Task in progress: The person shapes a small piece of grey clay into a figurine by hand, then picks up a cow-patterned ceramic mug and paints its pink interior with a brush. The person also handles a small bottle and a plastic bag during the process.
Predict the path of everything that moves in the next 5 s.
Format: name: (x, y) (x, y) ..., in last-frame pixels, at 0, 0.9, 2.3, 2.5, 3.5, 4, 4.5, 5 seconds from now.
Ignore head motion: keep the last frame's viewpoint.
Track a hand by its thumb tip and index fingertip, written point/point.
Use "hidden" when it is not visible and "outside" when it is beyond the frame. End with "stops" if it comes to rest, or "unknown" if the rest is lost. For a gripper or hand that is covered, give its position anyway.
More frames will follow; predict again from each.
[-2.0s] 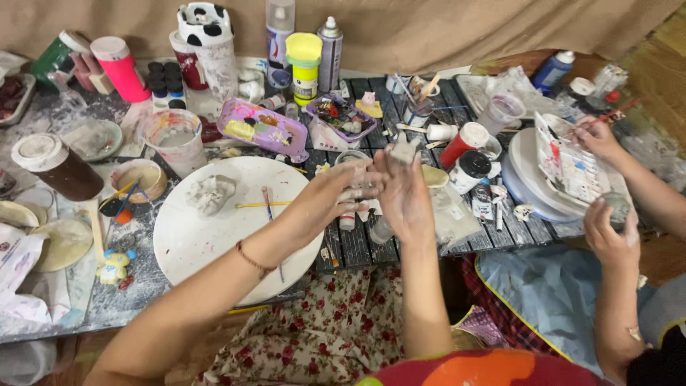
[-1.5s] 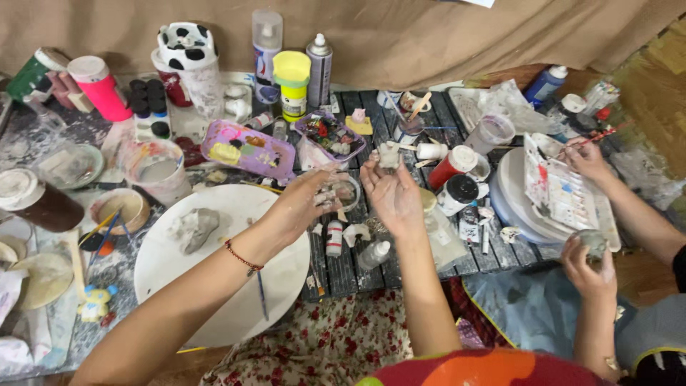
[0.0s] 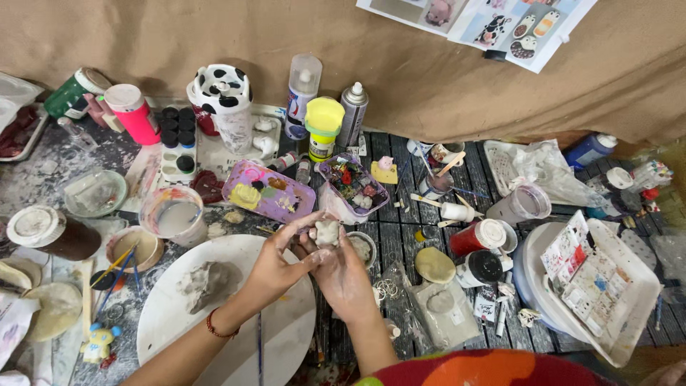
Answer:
small grey clay figurine: (327, 232) (312, 243) (310, 233) (311, 239) (286, 274) (269, 278) (240, 296) (209, 324)
left hand: (322, 259)/(321, 214) (307, 264)/(310, 226) (313, 251)/(312, 222) (311, 260)/(314, 228) (287, 291)/(282, 264) (272, 300)/(271, 261) (242, 323)/(243, 272) (214, 343)/(212, 295)
right hand: (344, 232)/(323, 223) (332, 245)/(309, 238) (375, 247)/(372, 230) (386, 215)/(386, 203) (294, 303)/(280, 251) (288, 301)/(284, 249) (265, 310)/(257, 276) (226, 344)/(211, 305)

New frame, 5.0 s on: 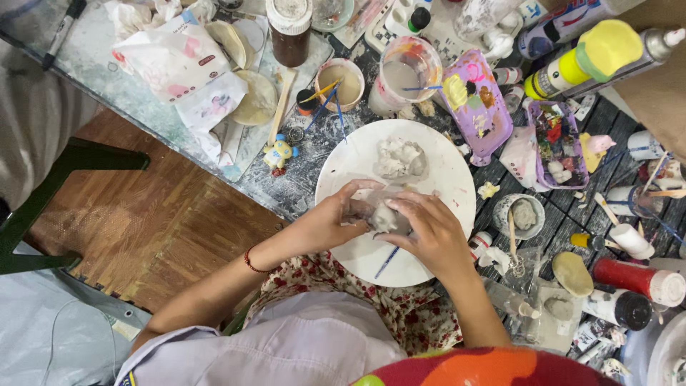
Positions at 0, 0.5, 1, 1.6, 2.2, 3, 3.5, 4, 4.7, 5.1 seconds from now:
small grey clay figurine: (386, 218) (382, 224) (370, 240) stops
left hand: (365, 230)/(380, 187) (358, 230)/(374, 193) (350, 197)/(364, 171) outside (330, 10)/outside outside outside (458, 35)/(458, 13) (479, 243)/(483, 241) (457, 252)/(455, 240)
right hand: (379, 239)/(393, 201) (381, 243)/(385, 206) (381, 251)/(389, 201) (399, 52)/(401, 44) (372, 28)/(381, 23) (393, 14)/(399, 8) (437, 29)/(440, 21) (553, 101)/(564, 108) (502, 272)/(502, 258) (464, 268)/(478, 265)

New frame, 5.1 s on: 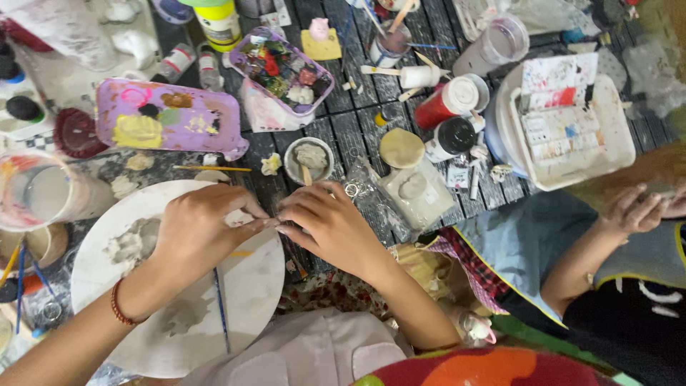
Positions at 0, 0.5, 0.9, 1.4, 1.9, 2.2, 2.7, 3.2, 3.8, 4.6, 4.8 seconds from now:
clear plastic bag of key rings: (368, 193) (368, 193) (368, 193) (361, 200) (363, 193) (361, 183) (352, 125) (336, 109) (319, 144) (310, 156) (315, 156)
left hand: (266, 224)/(254, 217) (275, 210)/(290, 198) (281, 186)/(275, 177) (306, 177)/(291, 170) (311, 176)/(301, 170) (312, 170)/(305, 163) (304, 136)/(304, 133) (287, 146)/(290, 142) (259, 155)/(289, 137) (315, 165)/(321, 144) (321, 169)/(336, 138)
right hand: (281, 232)/(288, 218) (337, 210)/(333, 203) (374, 191)/(369, 181) (350, 182)/(351, 165) (356, 178)/(353, 173) (353, 155)/(350, 148) (359, 91)/(361, 90) (370, 78)/(372, 75) (370, 112)/(370, 112) (354, 133)/(353, 129) (358, 132)/(354, 131)

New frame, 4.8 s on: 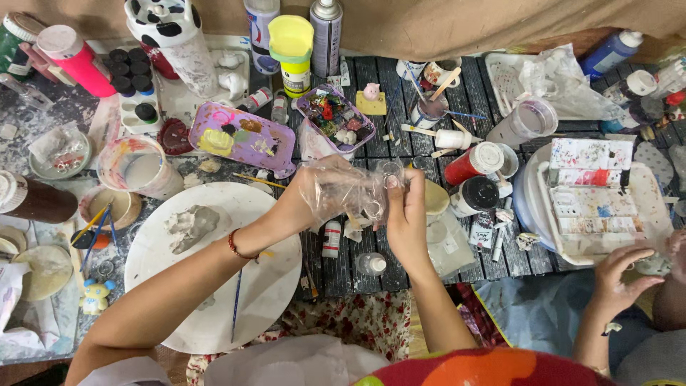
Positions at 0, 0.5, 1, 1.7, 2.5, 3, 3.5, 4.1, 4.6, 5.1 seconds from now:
clear plastic bag of key rings: (352, 192) (355, 191) (369, 183) (384, 171) stops
small metal keychain: hidden hidden hidden (317, 160) (333, 280) (322, 340) (308, 351) (319, 348) (325, 352) (326, 350)
left hand: (355, 207)/(373, 182) (355, 205)/(368, 185) (346, 204)/(353, 183) (310, 167)/(316, 158) (312, 296)/(324, 288) (297, 359)/(306, 331) (288, 359)/(287, 323) (297, 361)/(308, 347) (309, 367)/(313, 356) (307, 366)/(309, 352)
right hand: (393, 182)/(390, 182) (403, 183)/(397, 185) (416, 171)/(407, 171) (416, 170)/(407, 170) (368, 283)/(358, 260) (343, 331)/(344, 324) (322, 339)/(321, 335) (336, 349)/(338, 343) (333, 351)/(339, 346) (342, 350)/(342, 343)

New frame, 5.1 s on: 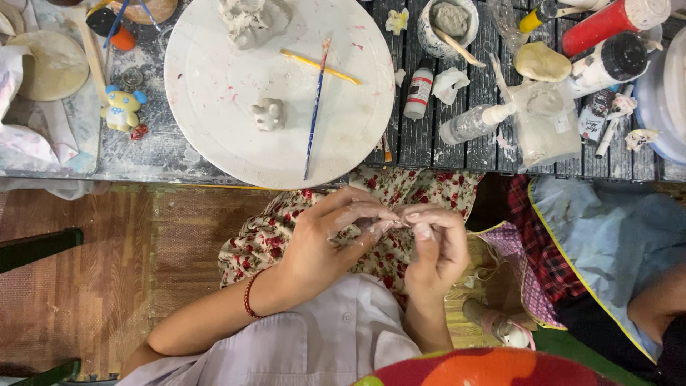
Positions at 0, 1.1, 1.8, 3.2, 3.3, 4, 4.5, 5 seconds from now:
small metal keychain: (403, 220) (402, 215) hidden (388, 218) (390, 218) (398, 210) (390, 206) (386, 206)
left hand: (381, 233)/(390, 214) (385, 227)/(391, 210) (379, 223)/(388, 199) (365, 219)/(369, 169) (360, 221)/(367, 170) (311, 177)/(288, 141) (281, 141)/(212, 63) (303, 135)/(244, 69)
right hand: (418, 224)/(419, 218) (404, 218)/(414, 215) (414, 212)/(417, 196) (386, 223)/(393, 210) (386, 222)/(391, 212) (386, 208)/(391, 203) (373, 204)/(378, 197) (369, 203)/(373, 198)

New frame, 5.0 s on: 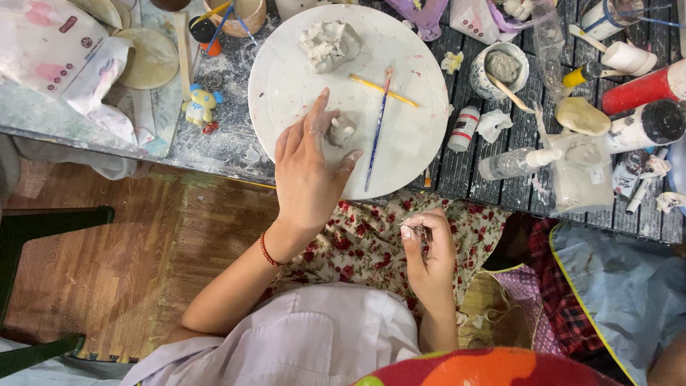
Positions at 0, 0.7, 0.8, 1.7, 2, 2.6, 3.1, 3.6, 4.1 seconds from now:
small grey clay figurine: (340, 130) (395, 200) (404, 214) (420, 234) stops
small metal keychain: (421, 234) (459, 236) (456, 236) (438, 238) stops
left hand: (355, 156)/(320, 93) (387, 224)/(394, 160) (396, 240)/(407, 178) (409, 262)/(429, 199) stops
right hand: (405, 228)/(410, 224) (447, 226)/(455, 219) (445, 232)/(450, 221) (445, 246)/(451, 236) (442, 246)/(448, 236) (443, 244)/(446, 233) (442, 243)/(445, 231) (439, 244)/(441, 232) (438, 243)/(450, 237)

